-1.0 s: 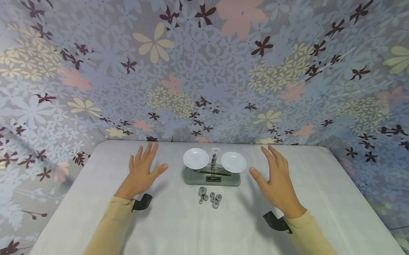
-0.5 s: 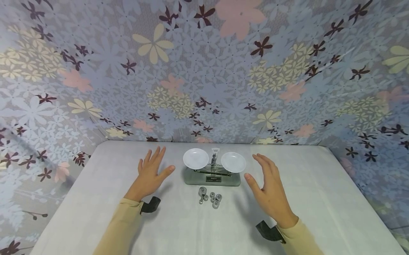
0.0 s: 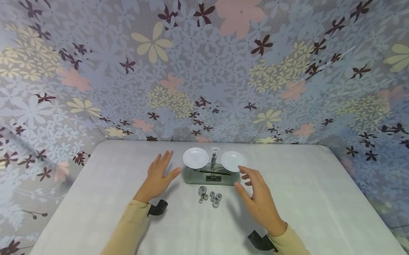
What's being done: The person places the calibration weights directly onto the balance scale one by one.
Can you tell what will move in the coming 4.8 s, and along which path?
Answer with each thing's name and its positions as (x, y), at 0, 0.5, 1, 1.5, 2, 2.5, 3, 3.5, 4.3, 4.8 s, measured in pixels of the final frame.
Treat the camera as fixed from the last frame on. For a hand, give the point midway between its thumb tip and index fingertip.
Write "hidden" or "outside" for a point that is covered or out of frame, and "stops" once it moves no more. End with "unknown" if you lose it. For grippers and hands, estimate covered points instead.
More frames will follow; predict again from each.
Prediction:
steel calibration weight: (219, 196) (219, 196) (219, 196) (219, 196) (218, 197) (218, 197) (219, 195) (221, 187) (223, 176) (225, 169)
left hand: (181, 159) (187, 162) (191, 165) (193, 168) (195, 172) stops
right hand: (241, 175) (229, 184) (225, 190) (222, 195) (222, 196) (223, 194) (224, 192) (227, 183) (228, 174) (230, 166)

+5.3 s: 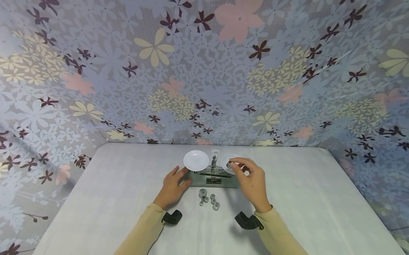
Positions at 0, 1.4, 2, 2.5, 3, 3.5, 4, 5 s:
steel calibration weight: (229, 165) (235, 160) stops
right hand: (235, 161) (241, 155) (241, 155) (241, 154) (243, 155) (238, 165) (229, 179) (222, 194)

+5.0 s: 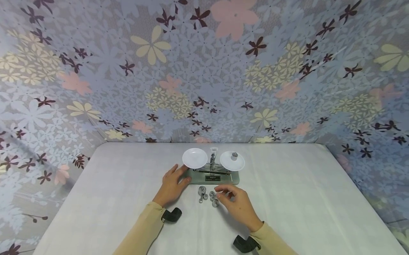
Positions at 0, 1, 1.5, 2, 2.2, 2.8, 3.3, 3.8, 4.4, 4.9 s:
steel calibration weight: (215, 203) (215, 203) (215, 203) (216, 202) (215, 201) (216, 199) (218, 194) (219, 188) (223, 180) (228, 174)
right hand: (221, 191) (218, 199) (219, 201) (220, 199) (220, 198) (222, 195) (223, 190) (224, 184) (228, 177) (232, 170)

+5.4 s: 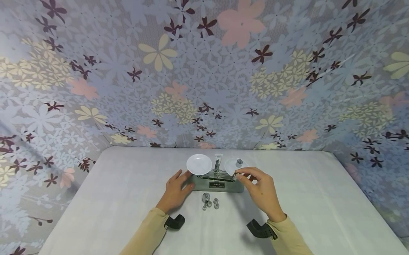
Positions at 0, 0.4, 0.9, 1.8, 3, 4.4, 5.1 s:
right hand: (241, 173) (243, 170) (244, 168) (246, 167) (236, 174) (220, 193) (220, 196)

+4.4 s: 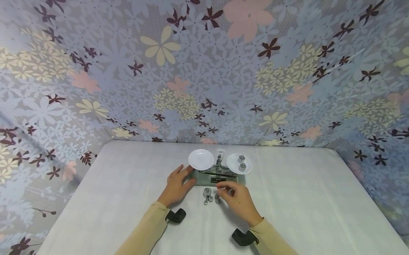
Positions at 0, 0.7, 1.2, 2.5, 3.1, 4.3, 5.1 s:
small steel calibration weight: (217, 196) (217, 196) (217, 196) (217, 196) (217, 194) (221, 185) (231, 168)
right hand: (222, 189) (222, 191) (221, 193) (221, 194) (223, 191) (226, 183) (237, 166)

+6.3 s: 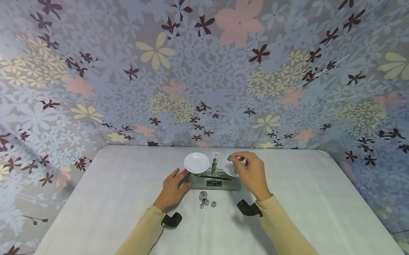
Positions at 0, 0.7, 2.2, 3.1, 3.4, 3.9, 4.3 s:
right hand: (236, 156) (233, 158) (234, 157) (230, 166) (228, 171) (226, 181) (223, 187)

